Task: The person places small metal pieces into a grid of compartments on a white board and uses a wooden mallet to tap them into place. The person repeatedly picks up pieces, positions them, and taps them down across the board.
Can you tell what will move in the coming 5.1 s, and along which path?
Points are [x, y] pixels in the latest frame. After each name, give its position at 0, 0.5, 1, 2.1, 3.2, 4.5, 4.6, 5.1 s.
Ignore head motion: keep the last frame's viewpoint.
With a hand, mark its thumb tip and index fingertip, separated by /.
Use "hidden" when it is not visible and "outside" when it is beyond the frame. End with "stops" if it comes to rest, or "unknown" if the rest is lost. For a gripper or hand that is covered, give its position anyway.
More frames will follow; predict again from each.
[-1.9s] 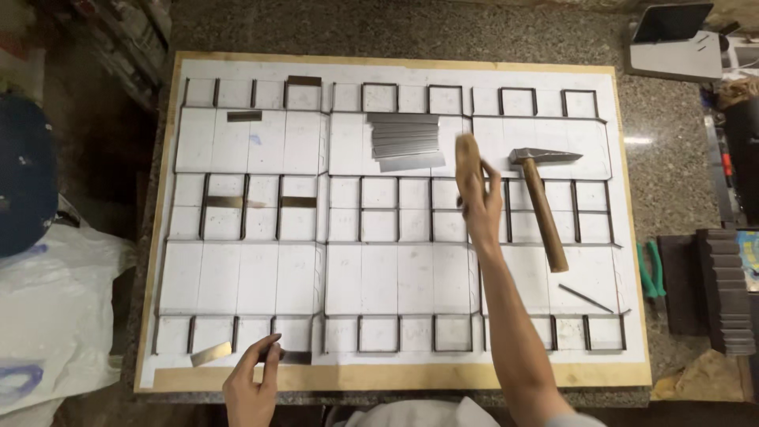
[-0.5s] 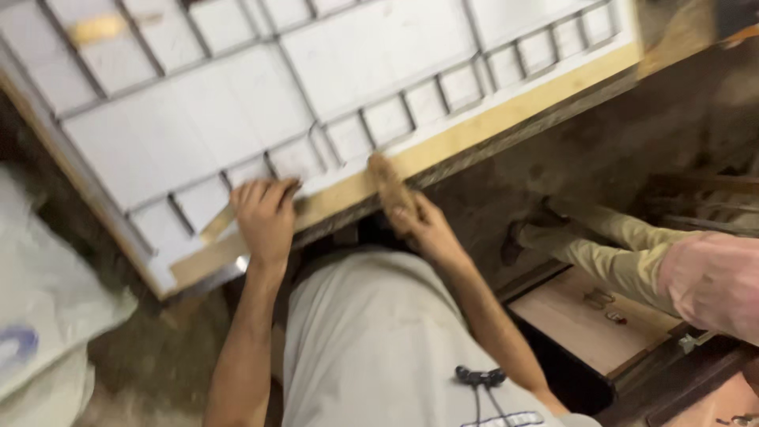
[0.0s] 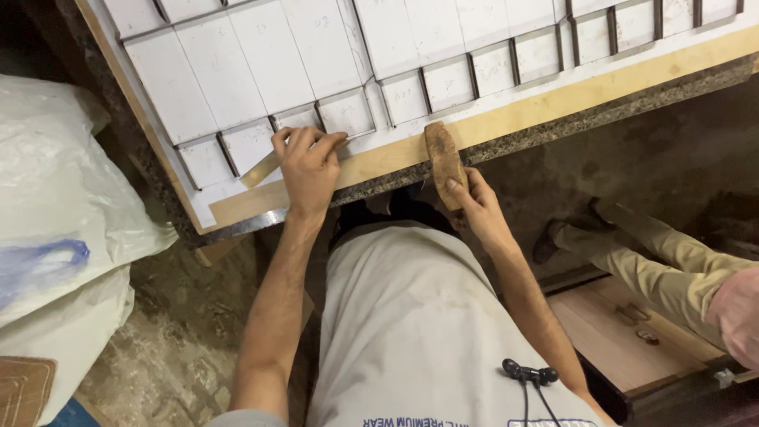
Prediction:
wooden block mallet: [447, 165] [438, 157] [394, 151] [391, 172] [361, 135] [443, 94] [425, 61] [375, 6]
left hand: [331, 145]/[340, 137] [333, 147]/[342, 143] [335, 146]/[341, 147] [273, 172]/[269, 166] [282, 193]/[278, 189] outside outside outside
right hand: [449, 182]/[444, 177] [441, 182]/[450, 162] [394, 179]/[407, 147] [369, 190]/[366, 163] [380, 165]/[373, 132] [446, 120]/[460, 79] [429, 92]/[441, 51] [380, 27]/outside

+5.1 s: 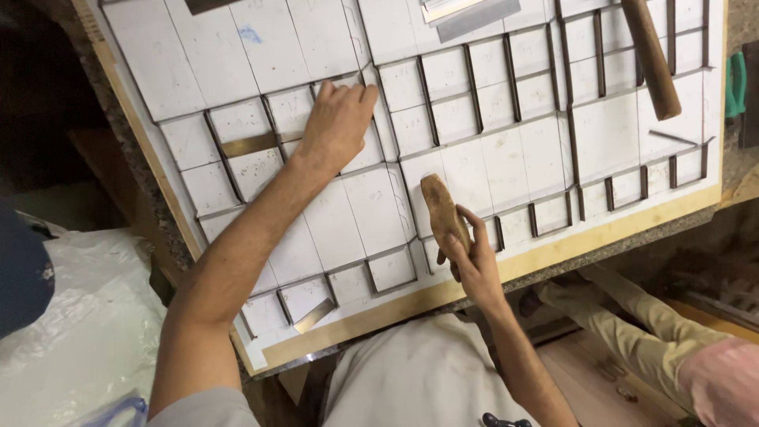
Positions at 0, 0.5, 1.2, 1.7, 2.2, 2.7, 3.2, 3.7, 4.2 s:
wooden block mallet: [445, 216] [451, 217] [454, 157] [378, 127] [396, 126] [386, 151] [390, 157] [437, 153] [432, 184]
small metal strip: [367, 124] [367, 106] [363, 129] [359, 130] [355, 125] stops
left hand: [352, 118]/[365, 104] [353, 105]/[350, 88] [332, 132]/[348, 130] [334, 134]/[345, 125] [259, 150]/[254, 144] [289, 147]/[289, 146] [325, 136]/[325, 129] [342, 129]/[347, 97] outside
right hand: [450, 238]/[457, 208] [454, 236]/[462, 205] [440, 196]/[472, 162] [391, 168]/[402, 128] [375, 167]/[381, 129] [395, 181]/[414, 142] [399, 184]/[411, 142] [441, 187]/[452, 154] [430, 205]/[451, 167]

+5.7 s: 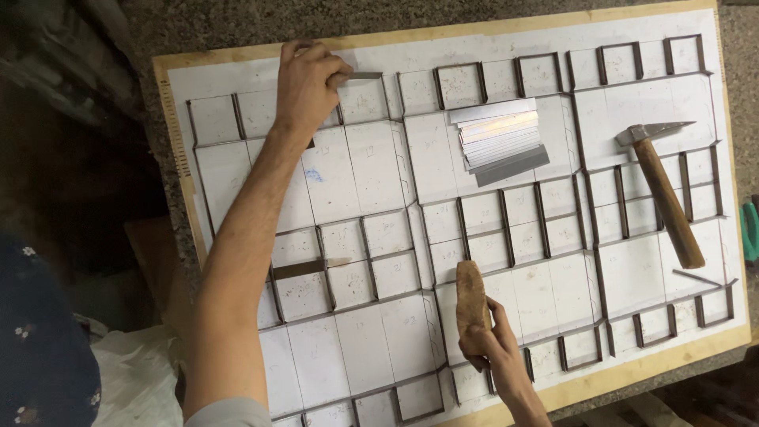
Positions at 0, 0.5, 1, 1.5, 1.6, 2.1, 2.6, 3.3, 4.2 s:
wooden block mallet: [472, 310] [488, 262] [472, 213] [467, 190] [468, 188] [462, 179] [452, 55] [430, 54] [412, 34]
left hand: [346, 75]/[348, 70] [344, 77]/[349, 73] [344, 76]/[350, 75] [342, 73]/[348, 74] [341, 72]/[348, 73] [341, 72]/[348, 74] [335, 80]/[350, 78] [342, 84]/[354, 79] [340, 83]/[351, 54]
right hand: [476, 326]/[477, 298] [490, 288]/[497, 253] [471, 247]/[488, 203] [469, 221]/[485, 177] [468, 219]/[484, 175] [462, 208]/[479, 164] [450, 106]/[487, 58] [415, 87]/[436, 52] [402, 81]/[425, 41]

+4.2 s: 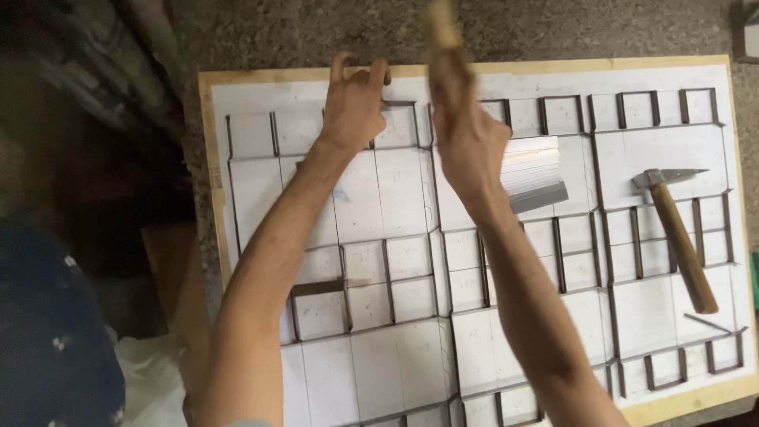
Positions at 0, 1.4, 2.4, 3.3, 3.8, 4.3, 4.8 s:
wooden block mallet: [448, 57] [384, 281] [409, 111] [404, 103] [403, 105] [397, 108] [400, 101]
hammer with wooden handle: [678, 238] [678, 238] [549, 176] [481, 121] [484, 80] [459, 130] [475, 116]
small metal strip: [396, 103] [409, 121] [409, 121] [409, 121] hidden hidden hidden
left hand: [371, 99]/[385, 72] [409, 304]/[381, 275] [424, 134]/[397, 119] [423, 122]/[393, 113] [418, 120]/[390, 115] [418, 128]/[391, 124] [417, 120]/[388, 119]
right hand: [435, 100]/[461, 64] [542, 254]/[540, 242] [548, 177]/[559, 128] [459, 116]/[462, 67] [463, 100]/[465, 58] [455, 120]/[453, 71] [454, 119]/[452, 71]

